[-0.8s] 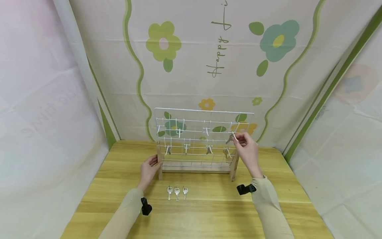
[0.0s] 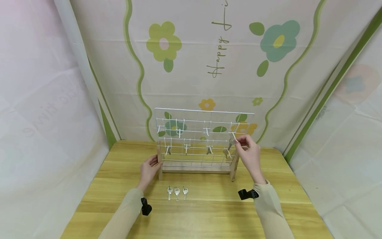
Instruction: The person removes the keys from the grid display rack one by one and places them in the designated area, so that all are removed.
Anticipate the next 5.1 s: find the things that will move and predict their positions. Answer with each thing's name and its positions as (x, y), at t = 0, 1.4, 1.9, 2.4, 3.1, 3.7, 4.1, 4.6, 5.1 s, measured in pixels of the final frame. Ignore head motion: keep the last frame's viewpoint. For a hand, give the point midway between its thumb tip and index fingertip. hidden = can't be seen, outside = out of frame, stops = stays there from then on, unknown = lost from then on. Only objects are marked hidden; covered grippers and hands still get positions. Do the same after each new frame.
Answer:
silver key: (231, 142) (204, 176) (197, 185) (194, 190) stops
right hand: (237, 142) (208, 174) (200, 183) (197, 188) (195, 190) (196, 191) (197, 192) (198, 191) (193, 175)

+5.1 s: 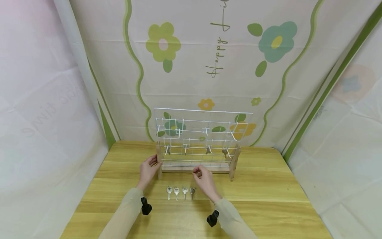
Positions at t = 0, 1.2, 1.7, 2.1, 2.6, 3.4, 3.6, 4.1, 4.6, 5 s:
silver key: (169, 151) (169, 151) (168, 151) (168, 152) (169, 152) (168, 155) (168, 156) (167, 159) (166, 160) (166, 163)
right hand: (193, 175) (169, 155) (167, 151) (167, 151) (167, 151) (168, 155) (168, 156) (168, 157) (167, 158) (168, 161)

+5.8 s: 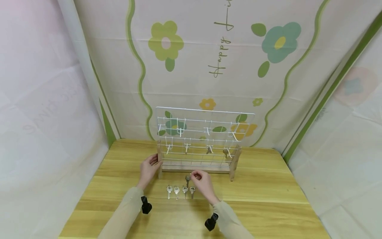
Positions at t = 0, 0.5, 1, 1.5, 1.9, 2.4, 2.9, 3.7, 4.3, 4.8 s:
silver key: (187, 180) (199, 187) (201, 190) stops
right hand: (190, 178) (201, 185) (204, 188) (204, 189) (204, 190) (204, 188) (200, 173) (189, 152) stops

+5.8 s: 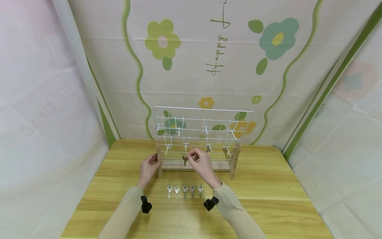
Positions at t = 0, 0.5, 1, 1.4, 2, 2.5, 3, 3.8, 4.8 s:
silver key: (185, 159) (193, 169) (204, 179) (209, 186) (209, 190) stops
right hand: (187, 158) (196, 167) (206, 177) (212, 184) (212, 188) (211, 189) (211, 189) (211, 185) (212, 150)

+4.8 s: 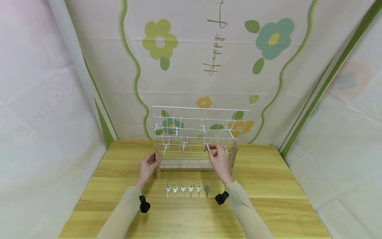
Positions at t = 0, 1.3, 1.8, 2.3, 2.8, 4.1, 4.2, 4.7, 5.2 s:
silver key: (206, 148) (204, 151) (206, 155) (208, 162) (210, 173) (215, 190) stops
right hand: (210, 150) (207, 150) (209, 153) (210, 160) (212, 170) (215, 186) stops

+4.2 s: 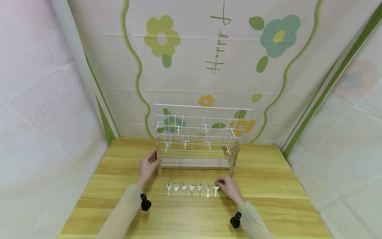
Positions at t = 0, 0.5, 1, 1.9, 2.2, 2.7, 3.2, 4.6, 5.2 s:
right hand: (216, 185) (215, 185) (217, 185) (225, 170) (230, 159) (230, 149) (228, 148) (228, 150) (230, 155)

